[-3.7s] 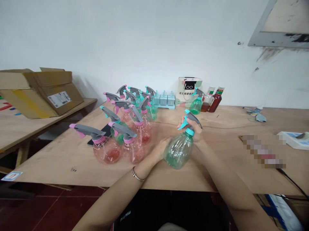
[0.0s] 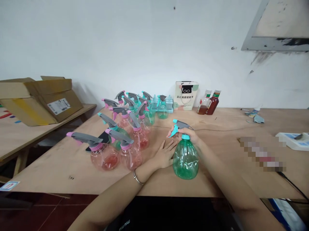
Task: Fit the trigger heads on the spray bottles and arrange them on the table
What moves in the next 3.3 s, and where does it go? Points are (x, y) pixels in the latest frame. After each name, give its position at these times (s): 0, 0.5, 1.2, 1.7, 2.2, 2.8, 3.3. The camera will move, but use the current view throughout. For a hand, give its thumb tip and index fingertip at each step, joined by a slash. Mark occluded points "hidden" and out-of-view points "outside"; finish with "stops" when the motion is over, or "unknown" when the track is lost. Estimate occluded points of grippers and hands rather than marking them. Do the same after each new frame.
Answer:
green spray bottle: (186, 156) (183, 156) (180, 155) (179, 157) (181, 152) (174, 135) (180, 110)
left hand: (177, 160)/(182, 149) (178, 159)/(183, 147) (174, 152)/(173, 138) (175, 152)/(173, 140) (173, 140)/(176, 142) (178, 145)/(169, 131) (177, 147)/(173, 136)
right hand: (178, 130)/(174, 131) (178, 128)/(175, 132) (177, 129)/(174, 131) (177, 132)/(173, 134) (181, 126)/(175, 127) (169, 137)/(180, 126) (174, 112)/(182, 106)

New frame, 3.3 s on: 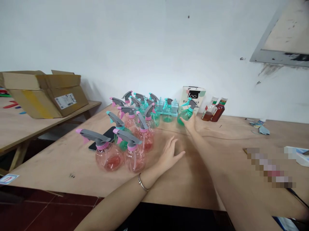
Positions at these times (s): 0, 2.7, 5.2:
pink spray bottle: (135, 155) (186, 150) (185, 151)
left hand: (183, 153)/(178, 141) (176, 147)/(186, 154) (177, 153)/(176, 143)
right hand: (180, 116)/(188, 111) (183, 130)/(173, 128) (184, 132)/(181, 128)

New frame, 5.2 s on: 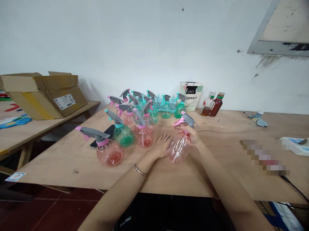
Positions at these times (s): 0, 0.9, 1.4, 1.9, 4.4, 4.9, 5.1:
pink spray bottle: (180, 142) (198, 113) (193, 109) stops
pink spray bottle: (144, 133) (144, 133) (144, 133) (144, 133) (177, 156) stops
right hand: (181, 126)/(177, 123) (189, 119)/(204, 112) (187, 116)/(200, 113) (141, 131)/(147, 118) (178, 138)/(175, 134) (180, 138)/(176, 135) (177, 139)/(172, 134)

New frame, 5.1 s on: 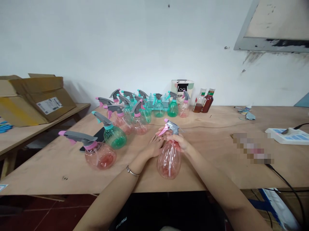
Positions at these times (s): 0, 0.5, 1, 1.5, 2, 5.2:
pink spray bottle: (169, 156) (178, 137) (189, 121) (194, 113) (196, 108) (196, 108)
pink spray bottle: (140, 121) (140, 121) (140, 121) (140, 121) (140, 121) (169, 151)
right hand: (167, 137)/(163, 133) (178, 123)/(177, 122) (186, 120)/(192, 113) (190, 117)/(201, 113) (193, 115)/(203, 111) (169, 124)/(161, 126)

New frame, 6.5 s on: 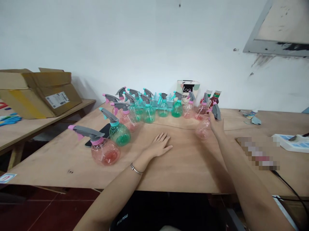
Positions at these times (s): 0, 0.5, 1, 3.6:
pink spray bottle: (206, 126) (210, 121) (208, 118) (208, 118)
green spray bottle: (119, 132) (119, 132) (119, 132) (176, 155)
right hand: (209, 111)/(208, 111) (205, 120)/(214, 116) (209, 120)/(217, 115) (177, 129)/(169, 128)

